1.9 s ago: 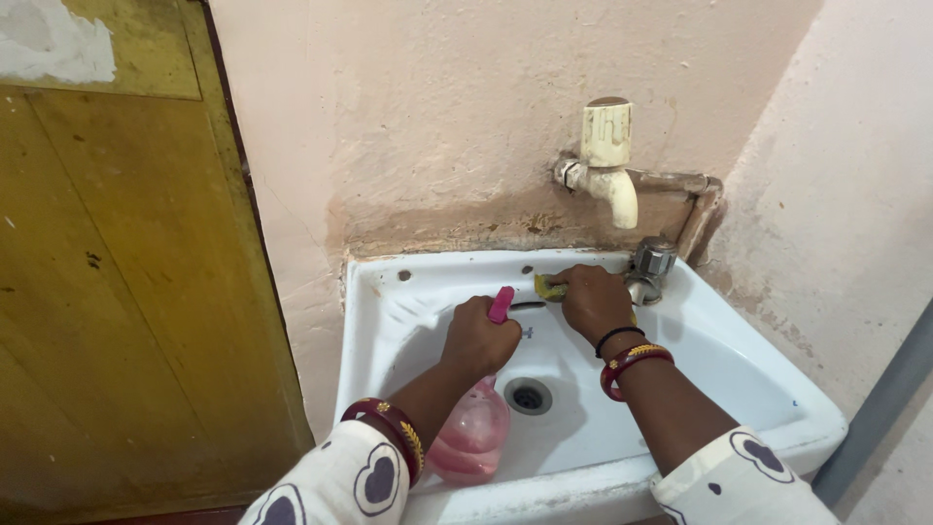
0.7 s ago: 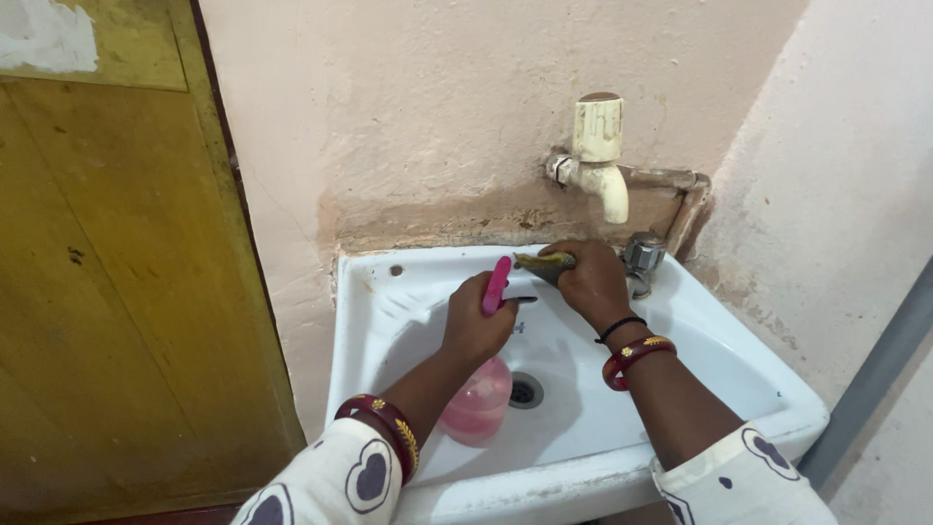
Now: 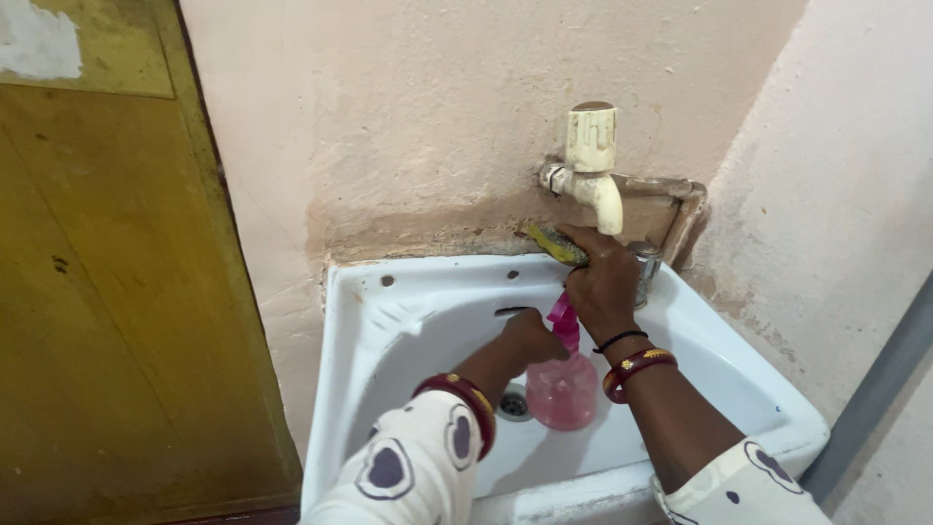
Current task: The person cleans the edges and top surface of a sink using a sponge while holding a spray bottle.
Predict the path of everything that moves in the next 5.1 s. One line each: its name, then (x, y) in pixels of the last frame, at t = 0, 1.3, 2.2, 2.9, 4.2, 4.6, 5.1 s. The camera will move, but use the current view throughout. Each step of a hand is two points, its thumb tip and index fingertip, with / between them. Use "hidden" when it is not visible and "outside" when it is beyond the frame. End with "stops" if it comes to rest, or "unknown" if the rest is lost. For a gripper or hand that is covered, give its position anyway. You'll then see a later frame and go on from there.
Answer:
pink spray bottle: (561, 370) (506, 352) stops
yellow-green sponge: (555, 244) (423, 303) (429, 266) (480, 288) (476, 301) (441, 304) (441, 301)
left hand: (569, 358)/(543, 331) (340, 253)/(315, 245) (323, 251)/(309, 245) (354, 251)/(327, 240) (386, 258)/(360, 238) (415, 277)/(385, 255) (414, 273)/(385, 253)
right hand: (588, 266)/(563, 225) (416, 330)/(376, 314) (451, 262)/(417, 262) (437, 291)/(437, 292) (473, 314)/(469, 300) (424, 343)/(394, 316) (427, 345)/(392, 323)

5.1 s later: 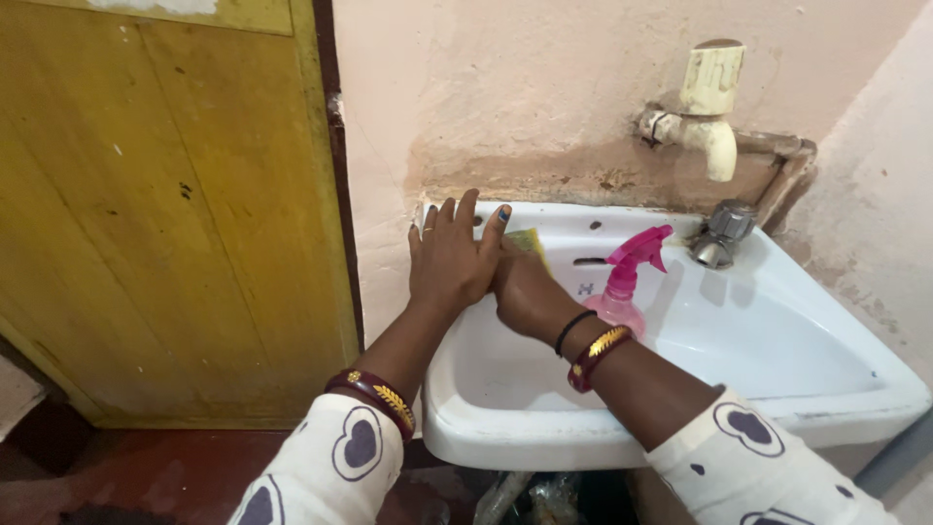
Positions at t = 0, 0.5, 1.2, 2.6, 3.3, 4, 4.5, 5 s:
yellow-green sponge: (522, 246) (534, 252) (515, 247) (517, 249) (504, 259) (501, 276) (501, 273) (502, 269)
left hand: (504, 215)/(470, 194) (496, 208)/(461, 187) (494, 206)/(461, 187) (483, 200)/(457, 186) stops
right hand: (505, 288)/(472, 264) (535, 294)/(497, 234) (495, 305)/(464, 258) (475, 276)/(487, 224) (467, 295)/(461, 281) (476, 291)/(478, 257) (483, 279)/(486, 245) (479, 279)/(488, 240)

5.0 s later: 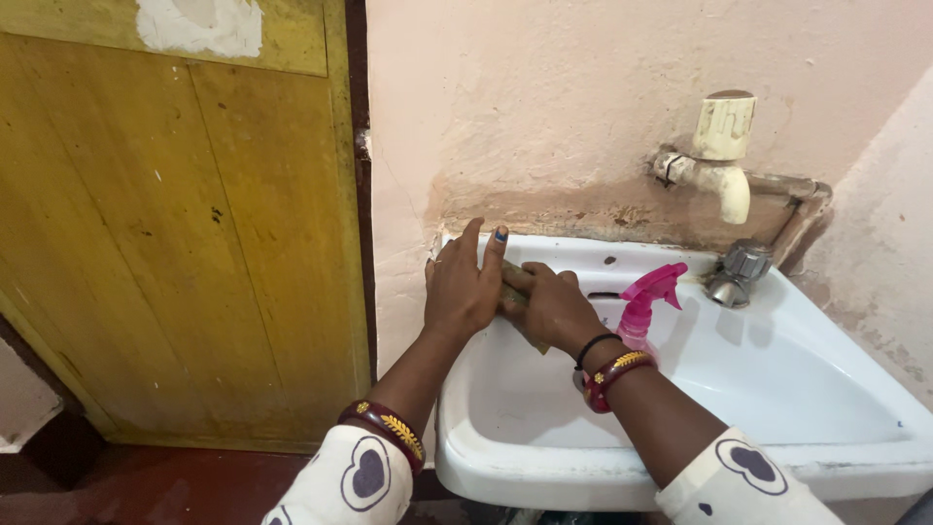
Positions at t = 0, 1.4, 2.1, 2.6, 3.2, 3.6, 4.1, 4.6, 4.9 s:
yellow-green sponge: (518, 299) (514, 310) (518, 292) (518, 291) (521, 288) (517, 295) (513, 304) (544, 280) (526, 285)
right hand: (496, 308)/(505, 271) (487, 318)/(490, 289) (494, 305)/(508, 265) (495, 306)/(508, 270) (496, 303)/(514, 269) (495, 306)/(504, 275) (491, 312)/(493, 284) (527, 301)/(545, 265) (527, 309)/(504, 265)

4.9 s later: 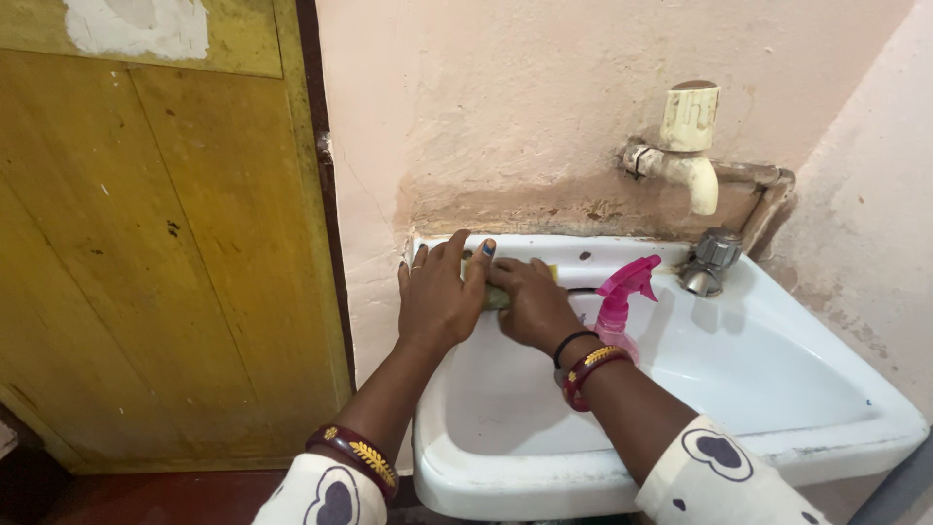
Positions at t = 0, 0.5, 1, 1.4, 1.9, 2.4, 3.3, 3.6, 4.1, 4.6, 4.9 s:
yellow-green sponge: (503, 287) (502, 294) (510, 287) (519, 280) (509, 287) (517, 289) (507, 240) (517, 256) (499, 251) (514, 282) (511, 277)
right hand: (505, 311)/(480, 268) (508, 316)/(474, 280) (527, 304)/(496, 278) (537, 304)/(505, 266) (526, 301)/(487, 273) (524, 303)/(486, 296) (532, 259)/(496, 223) (525, 276)/(495, 232) (482, 287)/(464, 266) (521, 303)/(488, 271) (512, 293)/(484, 269)

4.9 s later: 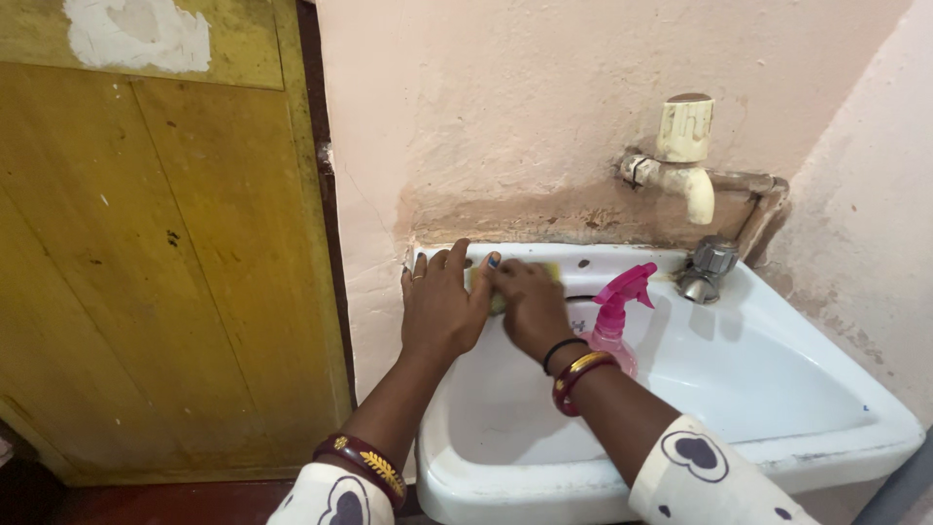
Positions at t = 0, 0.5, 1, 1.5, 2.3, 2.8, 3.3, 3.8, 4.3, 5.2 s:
yellow-green sponge: (512, 284) (511, 280) (513, 269) (491, 267) (486, 275) (464, 283) (472, 358) (443, 303) (465, 366) (484, 344)
left hand: (492, 260)/(461, 241) (493, 262)/(462, 242) (483, 257)/(452, 232) (471, 254)/(447, 229) (440, 240)/(424, 229) (392, 246)/(394, 241) (364, 250)/(391, 244) (361, 253)/(386, 246) (369, 250)/(392, 254) (443, 240)/(436, 234)
right hand: (512, 300)/(485, 277) (494, 302)/(470, 283) (528, 291)/(489, 250) (492, 303)/(467, 260) (501, 306)/(459, 260) (493, 316)/(434, 265) (530, 386)/(438, 343) (488, 326)/(413, 280) (524, 388)/(423, 353) (503, 354)/(462, 311)

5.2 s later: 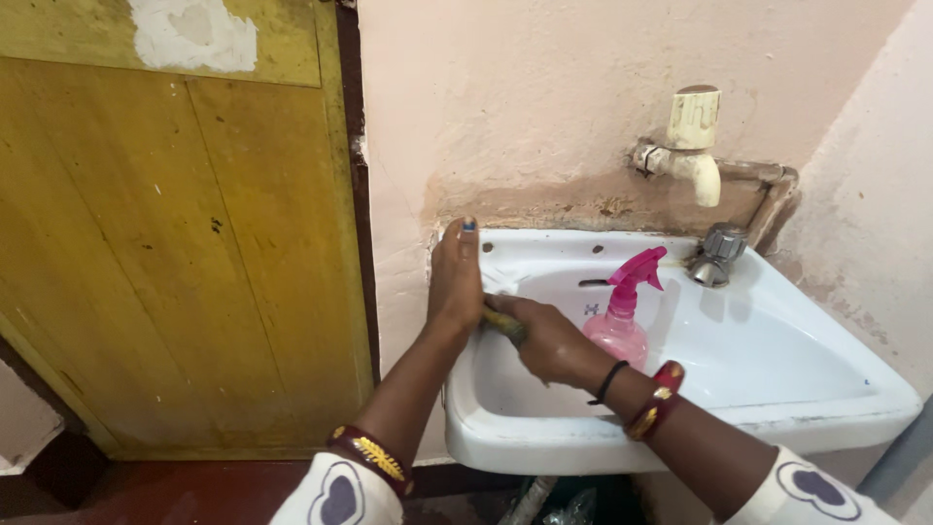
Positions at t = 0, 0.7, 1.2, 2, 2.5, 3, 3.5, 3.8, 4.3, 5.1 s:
yellow-green sponge: (504, 322) (558, 323) (519, 388) (511, 314) (534, 292) (535, 302) (519, 315) (531, 303) (559, 291) (513, 333)
left hand: (468, 223)/(460, 220) (481, 230)/(465, 216) (474, 231)/(465, 219) (490, 238)/(473, 221) (491, 238)/(476, 222) (491, 241)/(478, 224) (491, 241)/(478, 225) stops
right hand: (522, 331)/(484, 291) (584, 338)/(525, 302) (563, 406)/(489, 375) (499, 323)/(509, 284) (523, 288)/(523, 266) (533, 285)/(535, 274) (516, 300)/(512, 296) (525, 285)/(528, 278) (541, 267)/(553, 265) (514, 312)/(508, 314)

